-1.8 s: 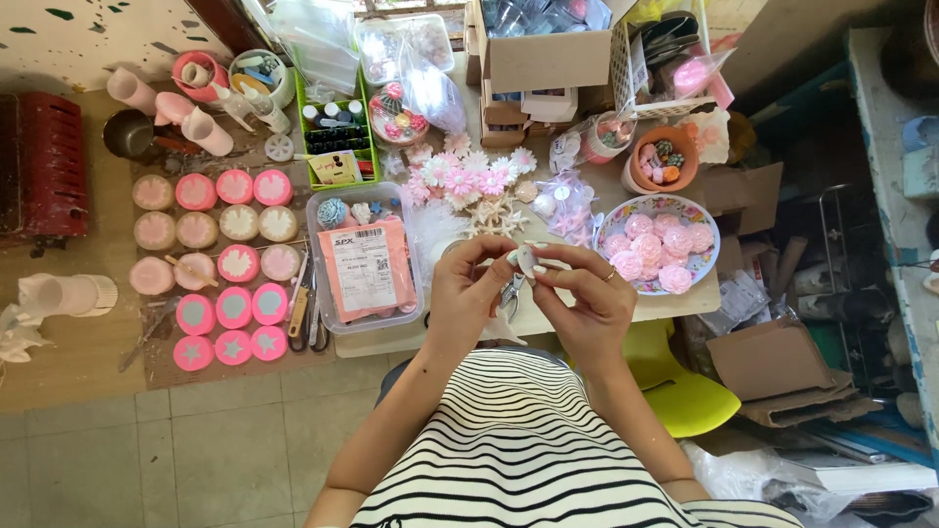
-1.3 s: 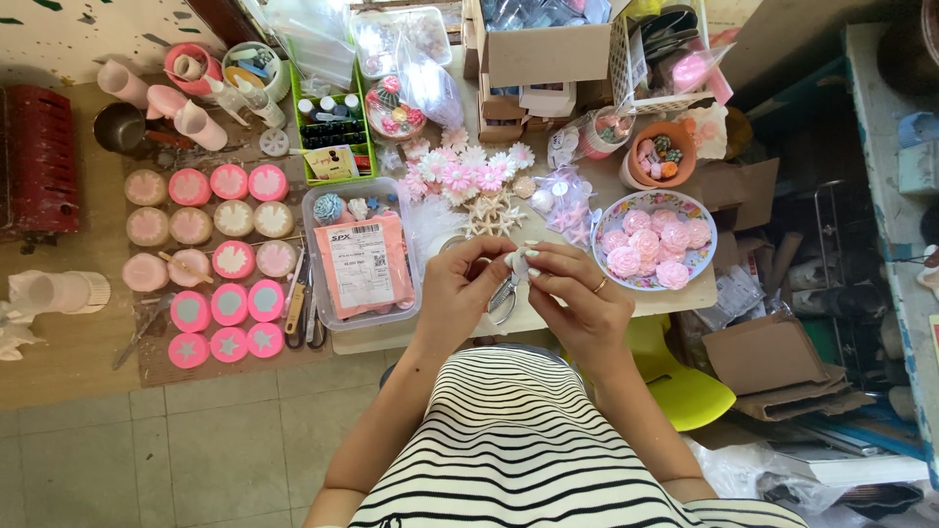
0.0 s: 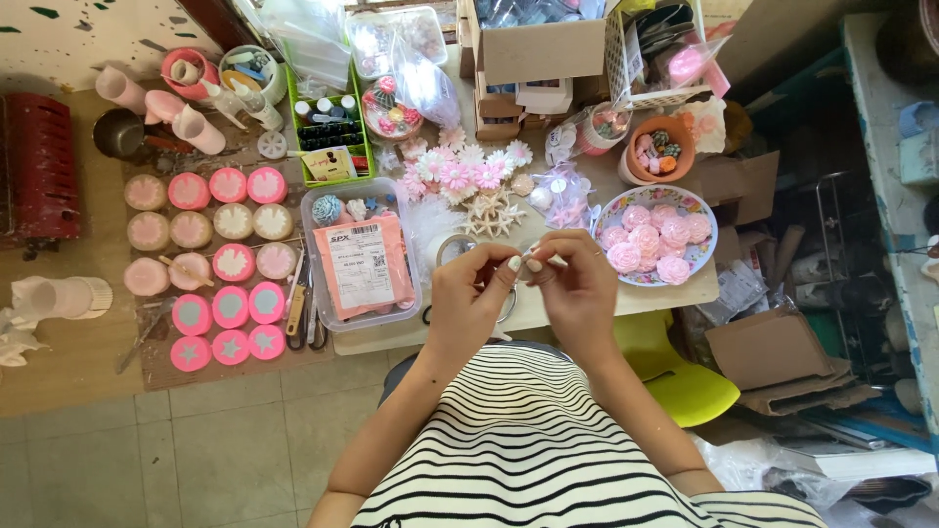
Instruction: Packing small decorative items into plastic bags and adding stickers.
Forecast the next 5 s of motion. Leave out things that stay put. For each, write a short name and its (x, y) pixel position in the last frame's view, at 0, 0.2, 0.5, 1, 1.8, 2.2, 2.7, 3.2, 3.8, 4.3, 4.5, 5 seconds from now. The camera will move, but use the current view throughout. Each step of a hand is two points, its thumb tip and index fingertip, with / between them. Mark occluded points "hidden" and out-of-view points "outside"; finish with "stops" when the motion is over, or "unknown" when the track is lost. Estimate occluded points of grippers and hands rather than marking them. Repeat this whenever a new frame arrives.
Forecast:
sheer drawstring pouch with a shell ornament: hidden hidden hidden hidden hidden hidden hidden (514, 275) (509, 296) (510, 290) (513, 290) (513, 275)
small round white label: (525, 260) (528, 262) (532, 266) (534, 265) (532, 269) (530, 270) (529, 269) (523, 265) (521, 279) (519, 268) (519, 264) (517, 253)
left hand: (514, 263)/(516, 258) (516, 270)/(522, 265) (520, 277)/(520, 265) (518, 282)/(519, 266) (516, 282)/(518, 266) (517, 281)/(517, 267) (517, 280)/(520, 268) (513, 273)/(510, 268) (510, 271)/(507, 235) (518, 265)/(503, 257) (517, 270)/(502, 260) (510, 256)/(494, 250)
right hand: (530, 260)/(538, 254) (538, 260)/(539, 252) (540, 268)/(541, 260) (546, 266)/(542, 257) (542, 273)/(540, 261) (537, 273)/(539, 265) (536, 270)/(539, 269) (544, 254)/(551, 257) (578, 213)/(574, 215) (540, 233)/(544, 235) (570, 218)/(570, 224) (549, 240)/(549, 231)

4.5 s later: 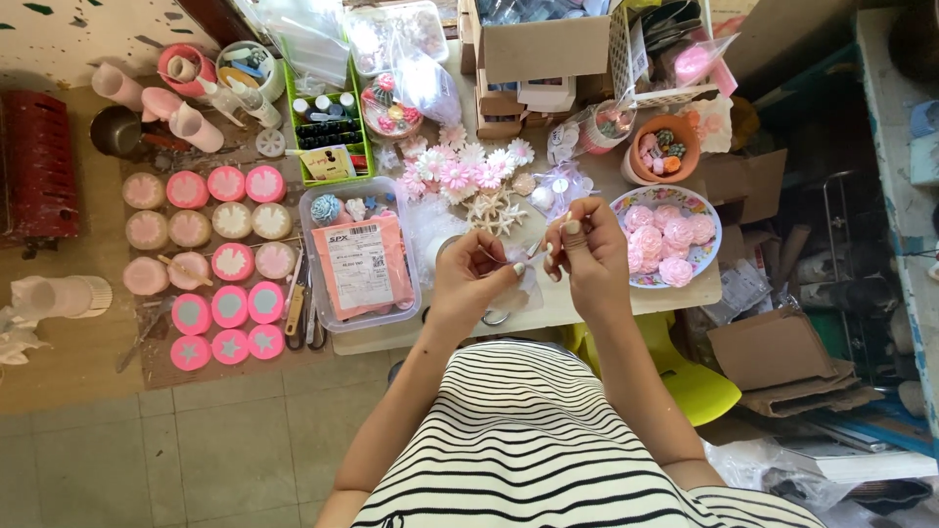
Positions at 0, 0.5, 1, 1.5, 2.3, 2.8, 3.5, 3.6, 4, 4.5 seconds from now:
sheer drawstring pouch with a shell ornament: (512, 290) (512, 275) (514, 259) (516, 220) (526, 209) (528, 224) (524, 221) (526, 221) (528, 225) (518, 245)
small round white label: (518, 264) (516, 253) hidden hidden hidden hidden hidden hidden hidden (516, 225)
left hand: (517, 270)/(501, 260) (510, 256)/(493, 250) (509, 233)/(503, 215) (448, 200)/(437, 172) (473, 203)/(478, 193) (527, 206)/(503, 171) (515, 209)/(527, 183) (519, 214)/(532, 194) (522, 211)/(521, 202) (509, 226)/(507, 219)
right hand: (570, 218)/(570, 224) (549, 240)/(549, 231) (529, 242)/(530, 239) (548, 204)/(548, 195) (562, 196)/(564, 186) (543, 203)/(542, 194) (544, 207)/(538, 203) (538, 211)/(533, 208) (549, 195)/(542, 195) (531, 227)/(524, 214)

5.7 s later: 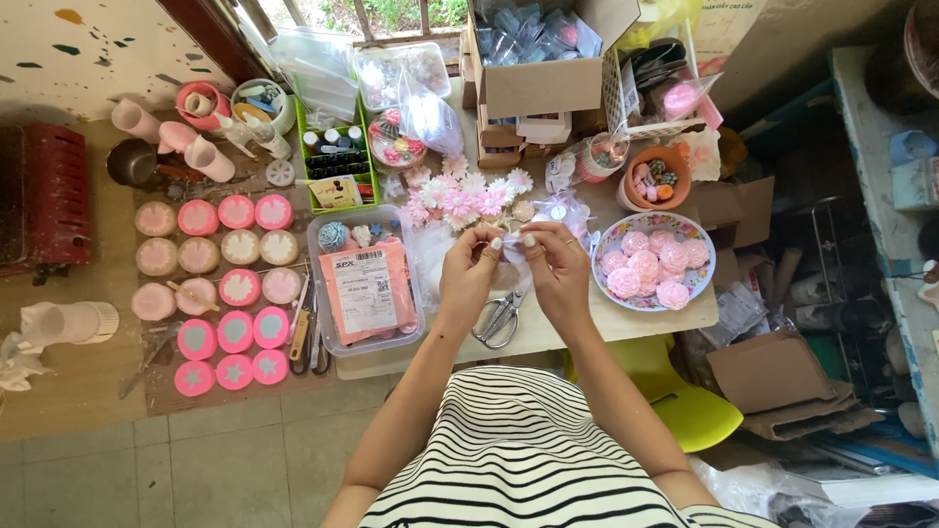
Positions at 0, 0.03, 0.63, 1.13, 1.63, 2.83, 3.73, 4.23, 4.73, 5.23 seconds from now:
sheer drawstring pouch with a shell ornament: (508, 268) (508, 269) (505, 270) (496, 272) (487, 295) (538, 204) stops
small round white label: (512, 245) (513, 245) (514, 246) (507, 254) (497, 273) hidden hidden hidden hidden hidden
plastic pack of white sheer pouches: (430, 119) (430, 119) (430, 119) (430, 119) (430, 119) (430, 119) (443, 106) (452, 99) (442, 107) (460, 115)
left hand: (498, 240)/(503, 239) (497, 238)/(501, 238) (453, 234)/(458, 234) (447, 241)/(448, 239) (492, 303)/(488, 287) (393, 281)/(397, 277) (348, 326)/(351, 319) (343, 303)/(345, 298) (351, 292)/(353, 286) (388, 258)/(388, 254)
right hand: (528, 238)/(521, 237) (529, 237)/(521, 234) (559, 232)/(549, 235) (547, 244)/(543, 244) (511, 275)/(514, 268) (510, 204)/(507, 201) (435, 76)/(437, 74) (446, 85)/(453, 78) (442, 104)/(449, 99) (440, 81)/(435, 77)

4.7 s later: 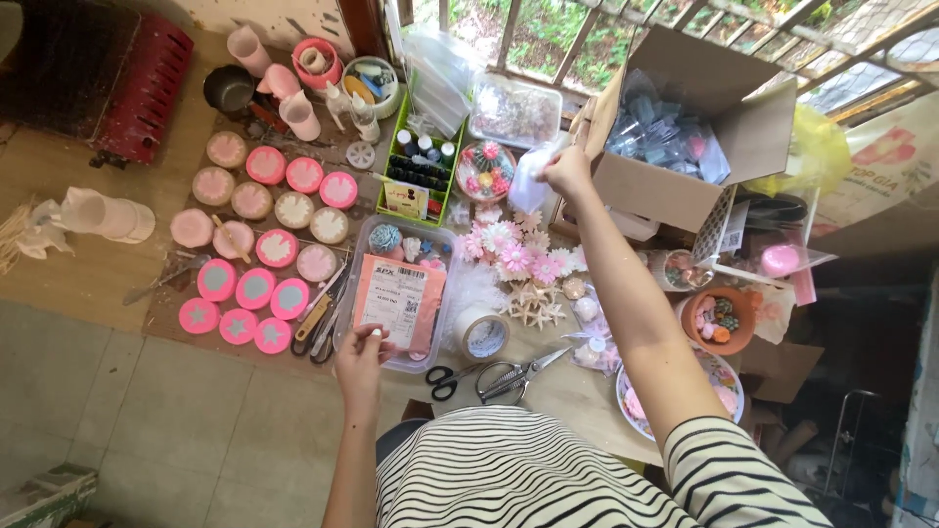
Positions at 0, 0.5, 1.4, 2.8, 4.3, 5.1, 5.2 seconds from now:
sheer drawstring pouch: (540, 173) (540, 191) (495, 371) (492, 386) (557, 423) (537, 432) (537, 425)
beige shell ornament: hidden hidden (590, 344) (580, 296) (563, 415) (529, 429) (527, 423)
left hand: (374, 333)/(378, 326) (426, 329)/(427, 323) (488, 358)/(485, 370) (508, 403)/(492, 362) (564, 426)/(555, 388) (538, 388)/(541, 388) (533, 387)/(537, 387)
right hand: (537, 175)/(545, 173) (552, 177)/(548, 170) (529, 397)/(534, 379) (575, 305)/(591, 290) (570, 434)/(583, 417) (575, 435)/(582, 408) (573, 424)/(573, 402)

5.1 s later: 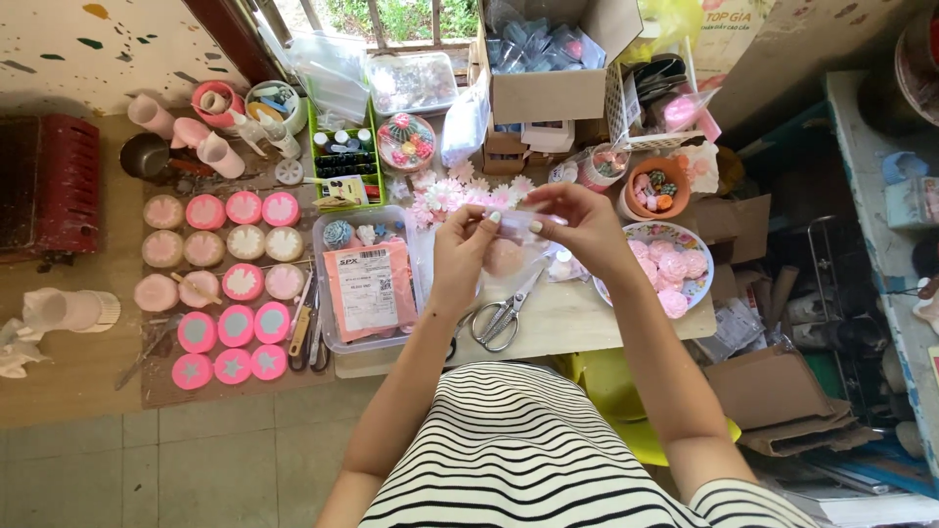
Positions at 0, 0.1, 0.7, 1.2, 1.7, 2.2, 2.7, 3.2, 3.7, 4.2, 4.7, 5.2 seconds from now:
sheer drawstring pouch: (508, 249) (507, 246) (513, 246) (557, 220) (552, 243) (532, 255) (518, 247) (514, 251) (506, 236) (510, 233) (536, 237) (522, 240)
beige shell ornament: (503, 257) (501, 255) (511, 251) (551, 225) (547, 254) (527, 264) (515, 252) (514, 257) (504, 244) (519, 246) (535, 248) (521, 243)
left hand: (496, 217)/(501, 220) (489, 212)/(494, 215) (465, 207)/(471, 213) (392, 202)/(405, 207) (555, 282)/(555, 225) (529, 232)/(535, 225) (496, 214)/(512, 217) (507, 217)/(511, 219) (502, 212)/(498, 205) (506, 219)/(502, 212) (533, 244)/(533, 207) (506, 221)/(521, 212)
right hand: (533, 225)/(533, 204) (534, 229)/(530, 215) (565, 210)/(557, 214) (638, 195)/(627, 196) (605, 184)/(589, 188) (573, 204)/(564, 200) (582, 209)/(570, 218) (520, 236)/(516, 233) (519, 212)/(515, 211) (511, 208)/(508, 201) (556, 178)/(546, 176) (536, 217)/(532, 209)

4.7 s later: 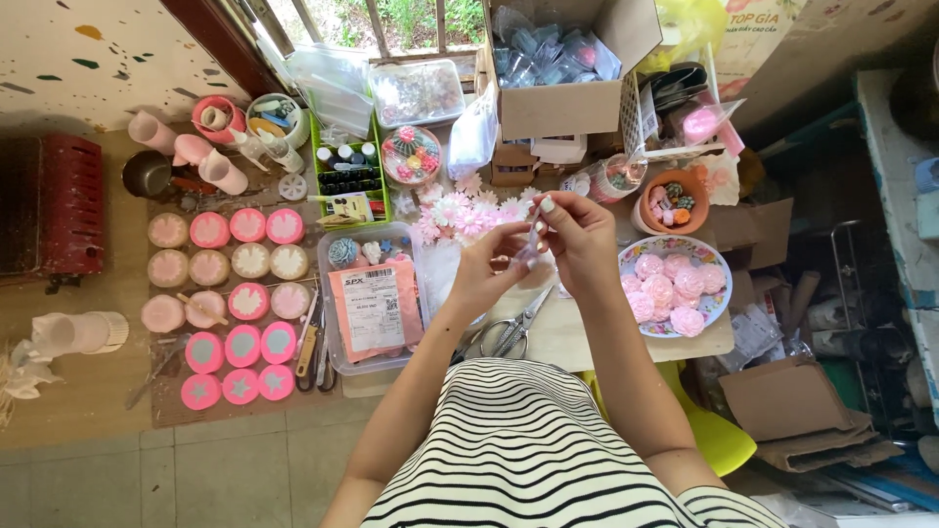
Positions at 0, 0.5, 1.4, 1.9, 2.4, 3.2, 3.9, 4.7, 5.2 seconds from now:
sheer drawstring pouch: (531, 261) (518, 264) (510, 255) (502, 253) (494, 251) (496, 257) (476, 290) (437, 281) (487, 296)
beige shell ornament: (531, 271) (516, 267) (510, 259) (501, 259) (493, 255) (496, 260) (474, 293) (436, 289) (489, 297)
clear bag of round white labels: (585, 183) (585, 183) (585, 183) (585, 183) (585, 183) (585, 183) (585, 183) (564, 172) (545, 187)
left hand: (529, 268)/(529, 229) (501, 244)/(517, 235) (498, 232)/(501, 234) (486, 229)/(489, 231) (466, 225)/(471, 227) (438, 230)/(448, 234) (486, 271)/(492, 250) (436, 237)/(443, 246) (490, 239)/(492, 245)
right hand: (550, 203)/(540, 201) (531, 242)/(527, 233) (521, 241)/(513, 223) (514, 238)/(512, 219) (517, 246)/(519, 238) (532, 256)/(535, 253) (494, 268)/(494, 257) (615, 154)/(599, 155) (568, 199)/(544, 178)

